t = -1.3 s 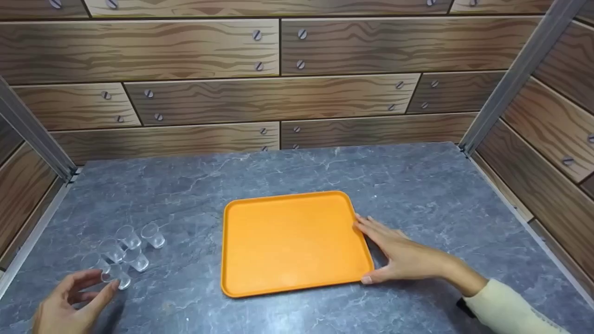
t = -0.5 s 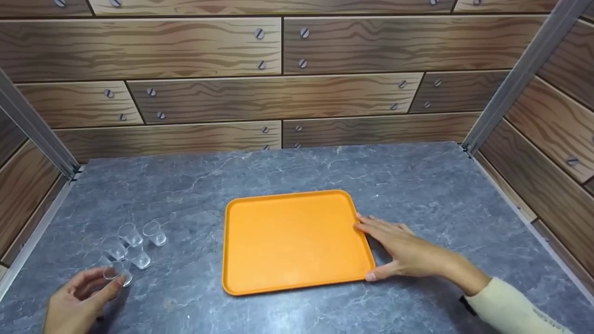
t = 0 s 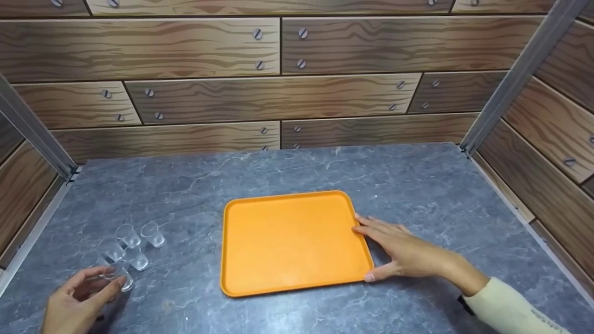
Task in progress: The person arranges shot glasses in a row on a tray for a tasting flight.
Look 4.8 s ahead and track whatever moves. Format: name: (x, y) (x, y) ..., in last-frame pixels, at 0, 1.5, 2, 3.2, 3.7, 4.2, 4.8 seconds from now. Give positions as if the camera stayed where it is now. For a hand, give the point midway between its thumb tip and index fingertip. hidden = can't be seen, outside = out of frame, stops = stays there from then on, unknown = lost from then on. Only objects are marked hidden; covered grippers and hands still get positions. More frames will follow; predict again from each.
clear shot glass: (119, 277) (191, 259) (229, 244) (309, 232) (327, 230) (336, 228) (349, 225)
left hand: (135, 273) (208, 260) (244, 246) (320, 236) (335, 233) (343, 231) (352, 230)

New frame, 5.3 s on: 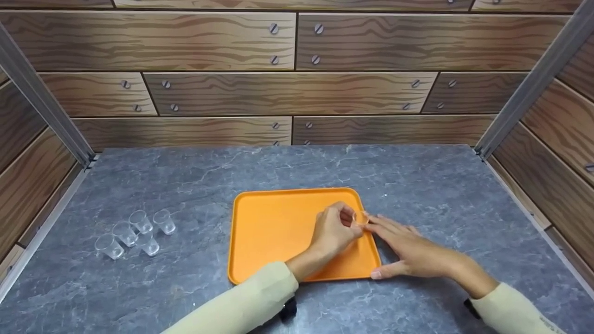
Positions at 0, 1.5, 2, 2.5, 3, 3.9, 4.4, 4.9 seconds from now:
left hand: (364, 227) (320, 225) (284, 229) (250, 234) (211, 240) (157, 251) (158, 242) (161, 240)

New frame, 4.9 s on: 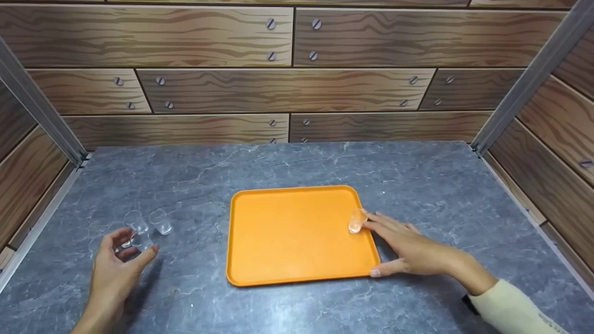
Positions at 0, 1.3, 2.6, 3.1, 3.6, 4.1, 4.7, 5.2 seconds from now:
clear shot glass: (143, 244) (145, 253) (204, 238) (225, 235) (244, 235) (265, 233) (292, 227) (308, 226)
left hand: (158, 240) (161, 244) (219, 234) (240, 232) (259, 232) (280, 230) (304, 224) (320, 224)

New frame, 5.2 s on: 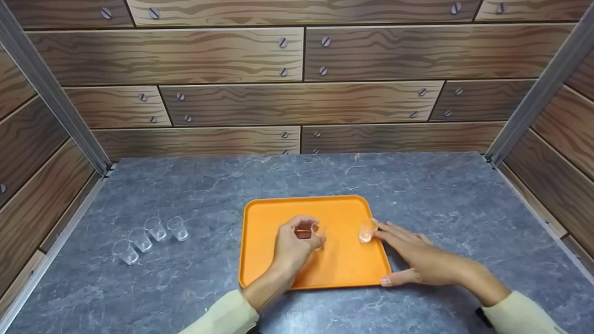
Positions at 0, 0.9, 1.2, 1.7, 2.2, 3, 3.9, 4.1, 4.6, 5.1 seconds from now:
clear shot glass: (318, 234) (337, 231) stops
left hand: (331, 233) (347, 231) (349, 230) (350, 231) (350, 231) (336, 232) (306, 232) (297, 230) (264, 227) (229, 230)

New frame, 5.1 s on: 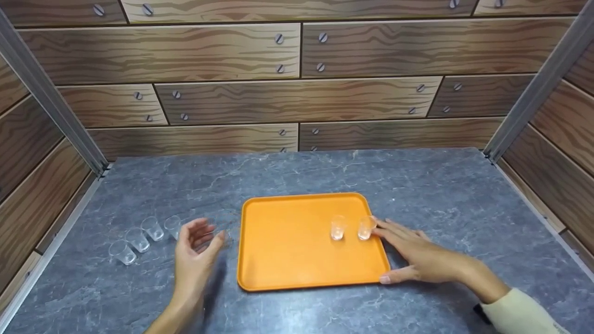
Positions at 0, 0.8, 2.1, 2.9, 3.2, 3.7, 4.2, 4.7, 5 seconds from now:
clear shot glass: (174, 226) (174, 226) (174, 226) (174, 226) (177, 230) (188, 232) (190, 235) (203, 238) (207, 236)
left hand: (227, 229) (185, 238) (186, 229) (189, 225) (191, 227) (202, 230) (206, 232) (214, 233) (222, 231)

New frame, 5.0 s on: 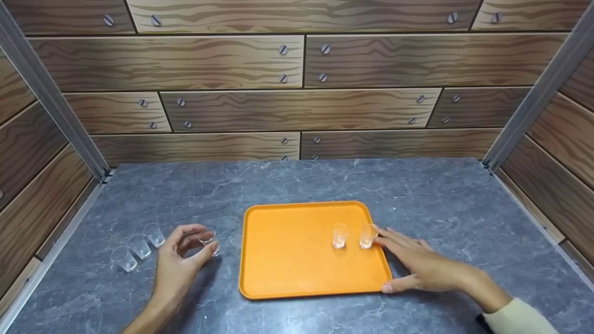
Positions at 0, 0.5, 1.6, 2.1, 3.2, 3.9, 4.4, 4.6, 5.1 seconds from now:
clear shot glass: (210, 243) (225, 236) (260, 242) (278, 242) (307, 239) (312, 238) stops
left hand: (224, 238) (241, 233) (273, 238) (292, 237) (320, 238) stops

